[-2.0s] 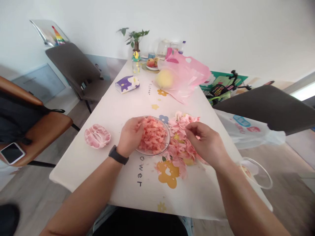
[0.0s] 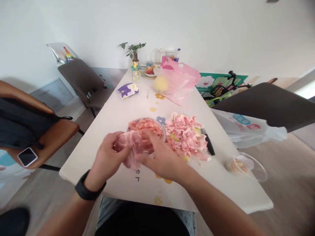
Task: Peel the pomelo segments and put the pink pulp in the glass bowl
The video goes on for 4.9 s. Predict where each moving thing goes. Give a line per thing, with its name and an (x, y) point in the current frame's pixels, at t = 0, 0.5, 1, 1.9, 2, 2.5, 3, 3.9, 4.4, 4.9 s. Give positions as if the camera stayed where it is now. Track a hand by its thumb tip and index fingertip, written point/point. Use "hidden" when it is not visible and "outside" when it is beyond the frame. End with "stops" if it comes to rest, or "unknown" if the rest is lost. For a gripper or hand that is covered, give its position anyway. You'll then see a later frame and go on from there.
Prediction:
peeled pomelo chunk: (130, 147) (143, 158) (146, 165) (150, 169) (151, 169) (151, 172) (148, 168) (120, 144) (106, 133) (106, 133)
pink pomelo segment: hidden hidden hidden hidden hidden hidden (163, 166) (187, 147) (175, 139) (164, 132)
left hand: (127, 144)/(123, 134) (142, 157)/(142, 143) (143, 167)/(147, 152) (148, 173)/(155, 156) (148, 174)/(156, 157) (151, 171)/(154, 156) (148, 163)/(148, 150) unknown
right hand: (139, 155)/(143, 131) (147, 161)/(145, 141) (150, 169)/(146, 150) (155, 170)/(151, 159) (156, 171)/(151, 159) (160, 172)/(154, 160) (163, 164)/(161, 152) (189, 139)/(189, 132) (178, 133)/(177, 128) (171, 131)/(172, 124)

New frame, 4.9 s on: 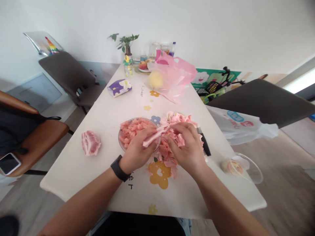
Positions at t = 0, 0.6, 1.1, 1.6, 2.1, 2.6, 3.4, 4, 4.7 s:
pink pomelo segment: (157, 136) (150, 137) (149, 137) (150, 140) (151, 141) (151, 146) (147, 137) (143, 139) (122, 131)
left hand: (156, 141)/(157, 132) (152, 140)/(151, 134) (151, 140)/(152, 134) (149, 141)/(151, 138) (152, 143)/(152, 142) (148, 142)/(153, 141) (149, 141)/(149, 134) (140, 129)/(145, 132) (119, 117)/(132, 124)
right hand: (166, 135)/(167, 126) (161, 142)/(162, 152) (160, 144)/(163, 149) (160, 148)/(160, 149) (158, 149)/(160, 150) (162, 151)/(158, 151) (159, 138)/(162, 139) (154, 129)/(157, 141) (155, 160)/(162, 171)

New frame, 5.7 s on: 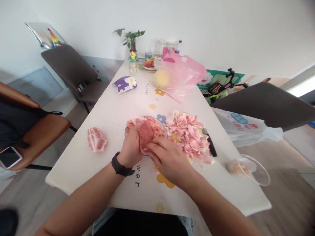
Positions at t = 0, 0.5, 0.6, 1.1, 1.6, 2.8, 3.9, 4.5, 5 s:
pink pomelo segment: (145, 134) (143, 134) (142, 134) (141, 133) (143, 136) (157, 135) (171, 145) stops
right hand: (146, 150)/(145, 148) (145, 154)/(144, 156) (147, 157)/(144, 159) (140, 149)/(149, 156) (146, 151)/(151, 158) (169, 144)/(176, 150) (169, 150)/(169, 159) (171, 157)/(170, 159) (168, 155)/(169, 156)

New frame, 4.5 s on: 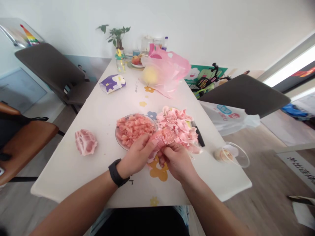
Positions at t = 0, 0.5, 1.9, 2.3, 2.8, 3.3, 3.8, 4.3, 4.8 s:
right hand: (161, 151)/(160, 154) (158, 150)/(159, 151) (159, 152)/(159, 153) (160, 153)/(161, 154) (163, 146)/(163, 149) (161, 147)/(163, 148) (165, 146)/(166, 149) (167, 143)/(166, 149) (168, 143)/(167, 148)

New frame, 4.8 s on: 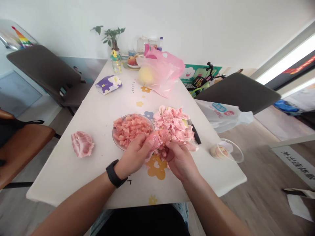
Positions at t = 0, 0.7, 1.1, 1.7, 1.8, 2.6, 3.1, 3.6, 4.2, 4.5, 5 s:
pink pomelo segment: (157, 140) (157, 140) (157, 141) (157, 141) (157, 141) (157, 141) (157, 140) (155, 144) (151, 150) (152, 151) (153, 154)
left hand: (153, 139)/(151, 145) (153, 139)/(149, 147) (153, 141)/(152, 146) (153, 140)/(150, 147) (153, 140)/(150, 147) (153, 140)/(151, 146) (156, 143)/(155, 142) (154, 140)/(155, 141) (152, 137)/(153, 148) (153, 139)/(155, 146) (153, 144)/(156, 143)
right hand: (164, 142)/(164, 147) (164, 143)/(163, 147) (161, 142)/(163, 147) (164, 141)/(164, 147) (164, 142)/(164, 147) (164, 143)/(163, 149) (161, 146)/(161, 151) (159, 152)/(158, 156) (159, 147)/(162, 149) (161, 147)/(161, 140) (162, 147)/(165, 148)

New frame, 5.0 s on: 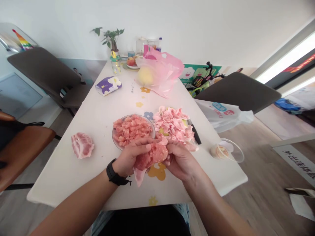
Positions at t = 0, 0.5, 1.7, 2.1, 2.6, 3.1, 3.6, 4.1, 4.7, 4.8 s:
pink pomelo segment: (152, 155) (153, 147) (130, 145) (131, 146) (140, 151) (146, 151) (149, 153) (154, 162) (151, 146) (152, 147)
left hand: (153, 145)/(156, 144) (158, 150)/(153, 140) (134, 125)/(141, 132) (132, 127)/(144, 132) (147, 151)/(155, 148) (155, 156)/(160, 153) (159, 158)/(155, 162) (160, 169)/(162, 170) (155, 154)/(158, 136) (155, 156)/(157, 135)
right hand: (161, 148)/(164, 148) (160, 143)/(162, 143) (178, 142)/(179, 144) (180, 139)/(177, 142) (174, 134)/(169, 129) (156, 148)/(150, 150) (159, 147)/(159, 155) (169, 141)/(167, 148) (176, 140)/(173, 141) (166, 147)/(164, 149)

